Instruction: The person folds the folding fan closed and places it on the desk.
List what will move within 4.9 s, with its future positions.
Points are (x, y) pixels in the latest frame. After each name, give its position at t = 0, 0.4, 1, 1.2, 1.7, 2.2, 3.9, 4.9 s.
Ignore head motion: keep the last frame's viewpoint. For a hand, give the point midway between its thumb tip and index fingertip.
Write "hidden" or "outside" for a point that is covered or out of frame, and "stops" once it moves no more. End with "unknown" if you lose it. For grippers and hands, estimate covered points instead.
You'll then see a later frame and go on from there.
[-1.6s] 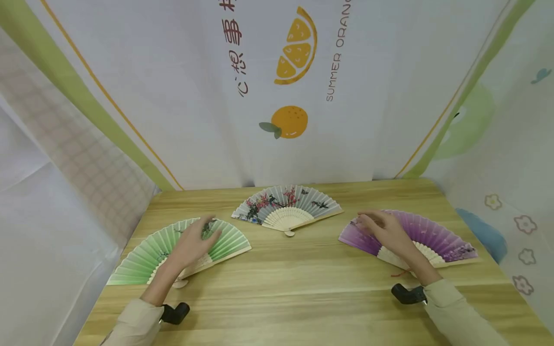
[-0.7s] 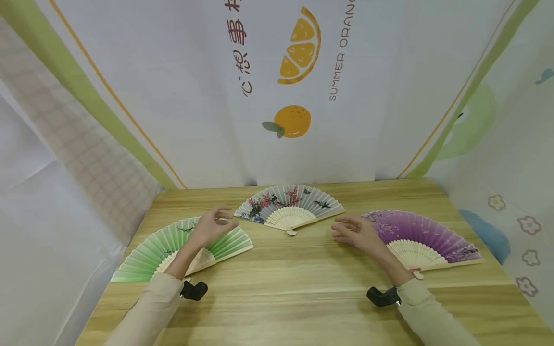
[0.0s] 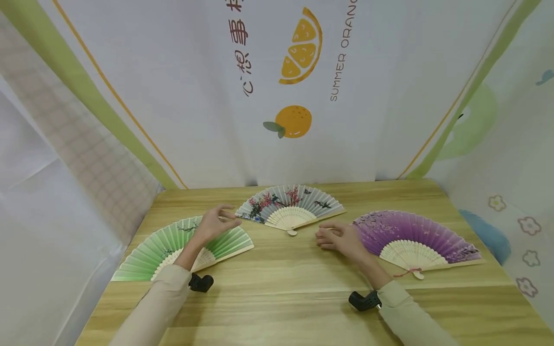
right hand: (317, 229) (310, 230) (305, 230) (305, 230) (304, 231) (303, 231) (303, 228) (299, 226)

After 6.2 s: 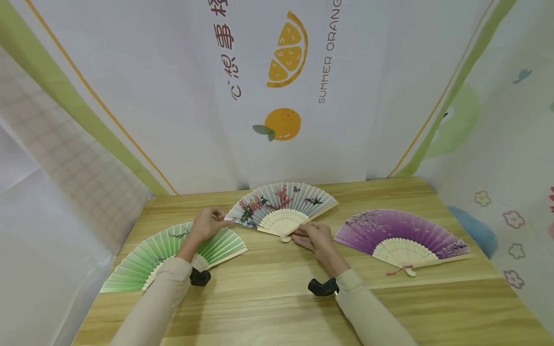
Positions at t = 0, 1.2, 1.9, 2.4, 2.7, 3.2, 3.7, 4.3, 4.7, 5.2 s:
grey folding fan with flower and bird print: (283, 209) (293, 211) stops
left hand: (225, 222) (230, 224) (231, 226) (232, 226) (231, 225) (232, 226) (236, 216) (239, 211) (239, 212) (243, 206)
right hand: (295, 227) (306, 235) (308, 236) (308, 237) (307, 238) (310, 239) (309, 236) stops

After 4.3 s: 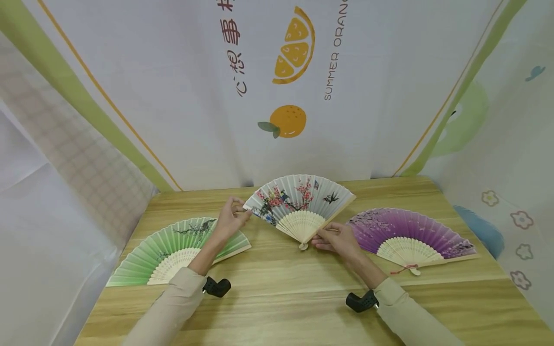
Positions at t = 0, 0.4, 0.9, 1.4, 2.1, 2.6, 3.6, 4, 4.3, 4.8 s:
left hand: (244, 208) (243, 209) (247, 203) (252, 198) (254, 197) (257, 198) (262, 198) stops
right hand: (313, 233) (312, 233) (311, 233) (310, 233) (310, 233) (307, 233) (304, 234) stops

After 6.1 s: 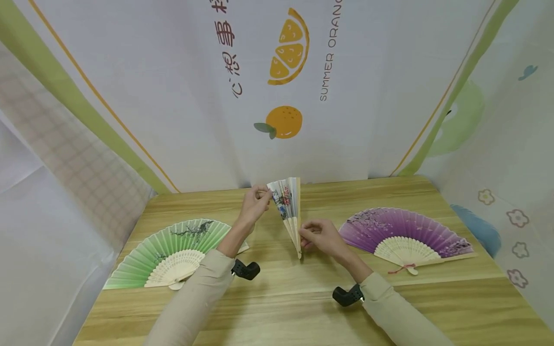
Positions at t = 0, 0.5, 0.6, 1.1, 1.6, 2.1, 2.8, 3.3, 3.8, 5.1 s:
grey folding fan with flower and bird print: (290, 213) (291, 214) (291, 214) (289, 213) (289, 215) (289, 215) (291, 214) (292, 216) (293, 219) (292, 235)
left hand: (268, 193) (269, 193) (268, 194) (267, 194) (270, 195) (275, 205) (283, 218) (285, 219) (286, 222) (285, 242)
right hand: (295, 234) (294, 234) (294, 234) (294, 231) (294, 233) (292, 233) (293, 230) (290, 230) (290, 234) (293, 248)

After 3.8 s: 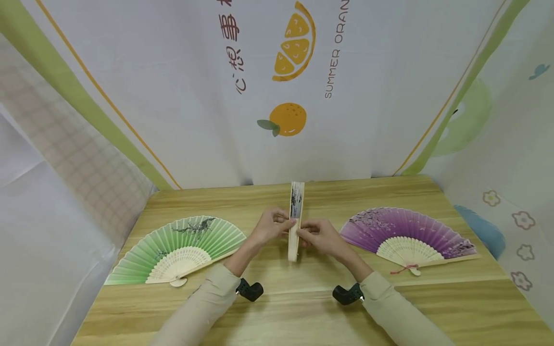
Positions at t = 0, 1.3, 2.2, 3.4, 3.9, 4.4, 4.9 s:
grey folding fan with flower and bird print: (295, 218) (294, 234) stops
left hand: (289, 221) (287, 241) (292, 235) (321, 232) (325, 230) (332, 230) (337, 235)
right hand: (292, 233) (295, 247) (309, 238) (360, 235) (373, 234) (392, 240) (407, 244)

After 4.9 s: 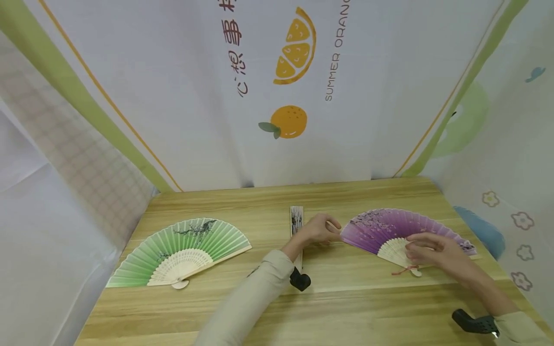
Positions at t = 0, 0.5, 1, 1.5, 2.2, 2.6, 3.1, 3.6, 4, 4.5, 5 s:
right hand: (408, 245) (419, 251) (429, 255) (440, 264) (441, 271) (441, 274) (441, 274) (440, 274) (439, 272) (438, 271) (435, 269)

